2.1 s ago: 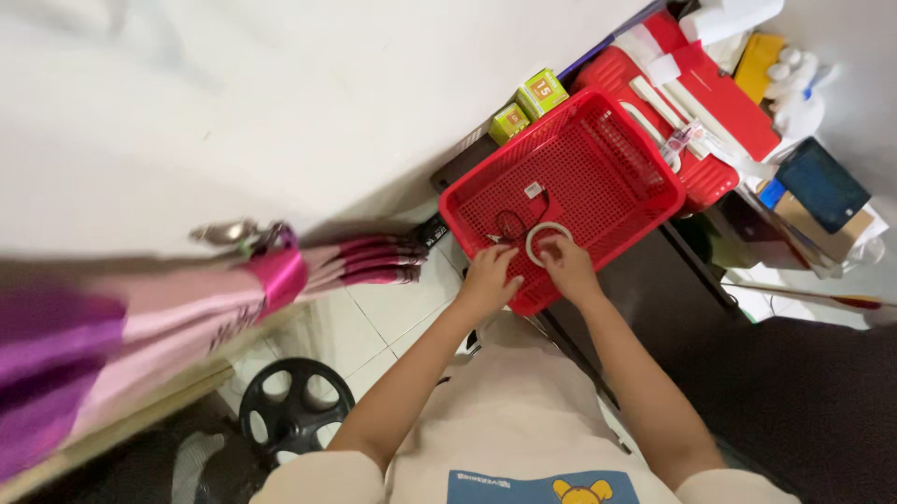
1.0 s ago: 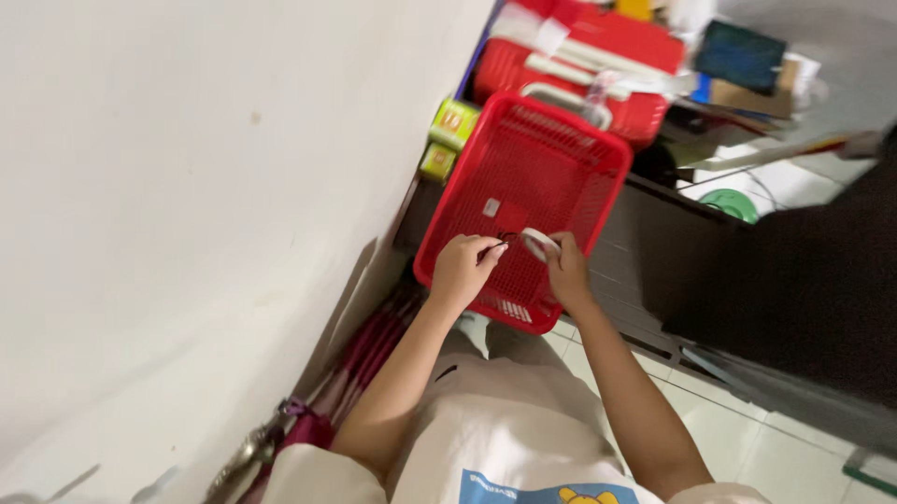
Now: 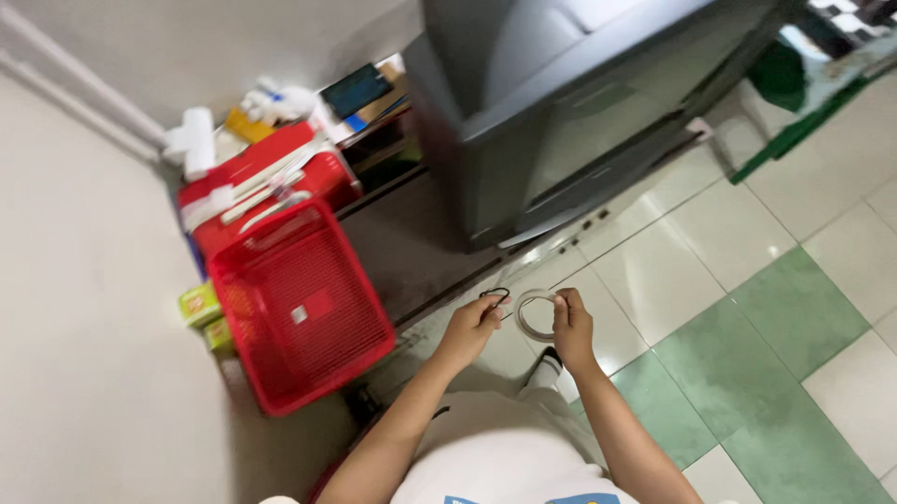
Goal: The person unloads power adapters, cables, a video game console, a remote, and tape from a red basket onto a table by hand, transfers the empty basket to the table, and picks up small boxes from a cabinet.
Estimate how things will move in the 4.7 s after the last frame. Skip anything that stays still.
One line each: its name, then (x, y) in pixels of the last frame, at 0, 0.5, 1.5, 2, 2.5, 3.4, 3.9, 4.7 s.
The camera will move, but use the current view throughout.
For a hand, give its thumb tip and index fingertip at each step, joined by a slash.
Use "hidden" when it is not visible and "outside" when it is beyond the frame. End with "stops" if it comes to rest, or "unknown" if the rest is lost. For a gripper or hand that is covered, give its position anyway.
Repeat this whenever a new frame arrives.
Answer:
white tape roll: (540, 315) (739, 316) outside outside outside outside outside outside
short red and black cable: (496, 298) (663, 291) (879, 86) outside outside hidden hidden hidden
left hand: (500, 309)/(507, 299) (658, 293)/(665, 282) (859, 93)/(876, 84) outside outside outside outside outside
right hand: (558, 297)/(554, 301) (756, 312)/(750, 315) outside outside outside outside outside outside

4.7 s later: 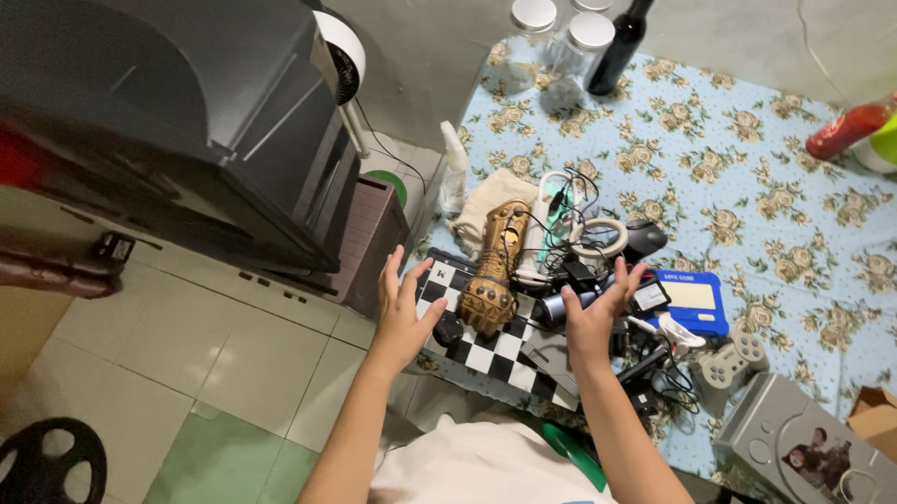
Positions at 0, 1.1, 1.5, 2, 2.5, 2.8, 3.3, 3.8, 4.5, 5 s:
left hand: (444, 303)/(428, 261) (71, 345)/(27, 325) outside outside outside outside outside outside outside outside
right hand: (563, 289)/(620, 257) (190, 260)/(209, 203) (7, 217)/outside outside outside outside outside outside outside outside

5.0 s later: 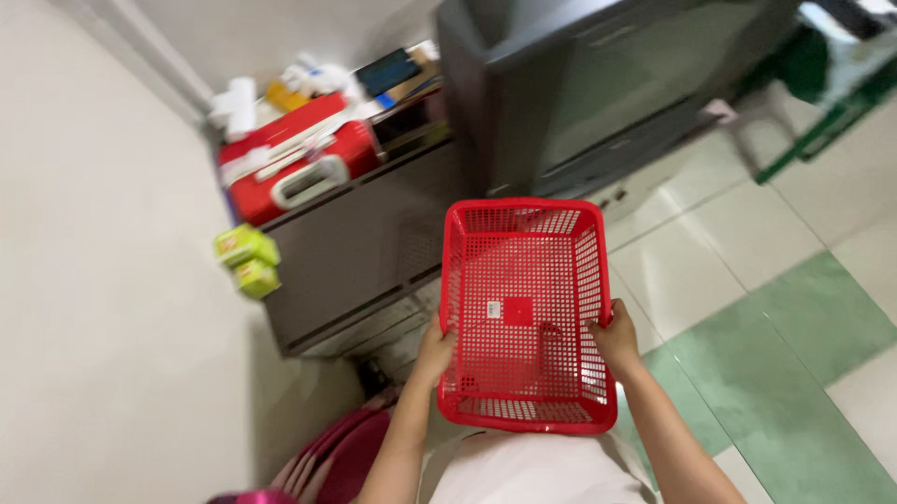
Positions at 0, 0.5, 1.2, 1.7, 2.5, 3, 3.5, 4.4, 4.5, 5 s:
red plastic basket: (526, 314) (729, 360) (885, 284) outside outside outside outside outside outside outside
left hand: (455, 324)/(452, 303) (650, 337)/(647, 312) (806, 256)/(819, 235) outside outside outside outside outside outside outside
right hand: (589, 321)/(596, 310) (799, 395)/(813, 387) outside outside outside outside outside outside outside outside

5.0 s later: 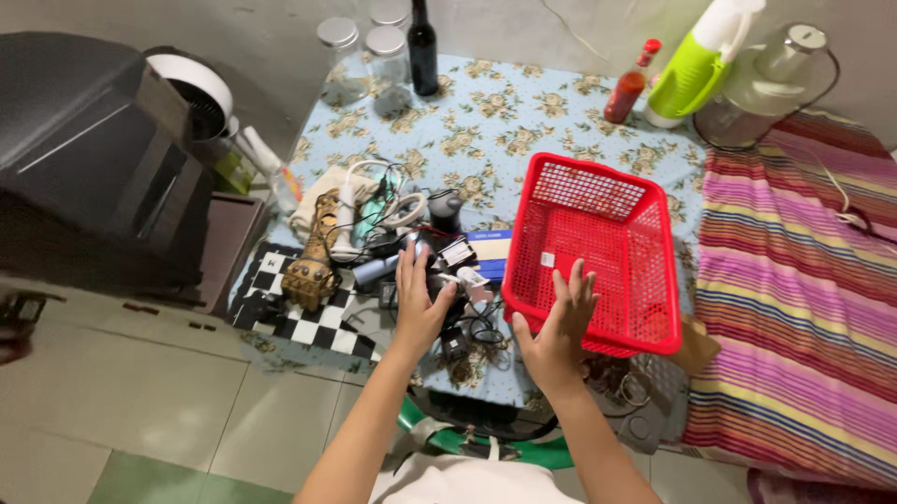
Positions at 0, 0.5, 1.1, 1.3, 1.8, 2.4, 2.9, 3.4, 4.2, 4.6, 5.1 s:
left hand: (453, 285)/(426, 247) (267, 359)/(228, 331) (44, 471)/outside (1, 467)/outside outside outside outside outside outside outside outside
right hand: (516, 313)/(559, 271) (317, 366)/(324, 316) (116, 419)/(99, 369) (85, 391)/(66, 346) outside outside outside outside outside outside outside

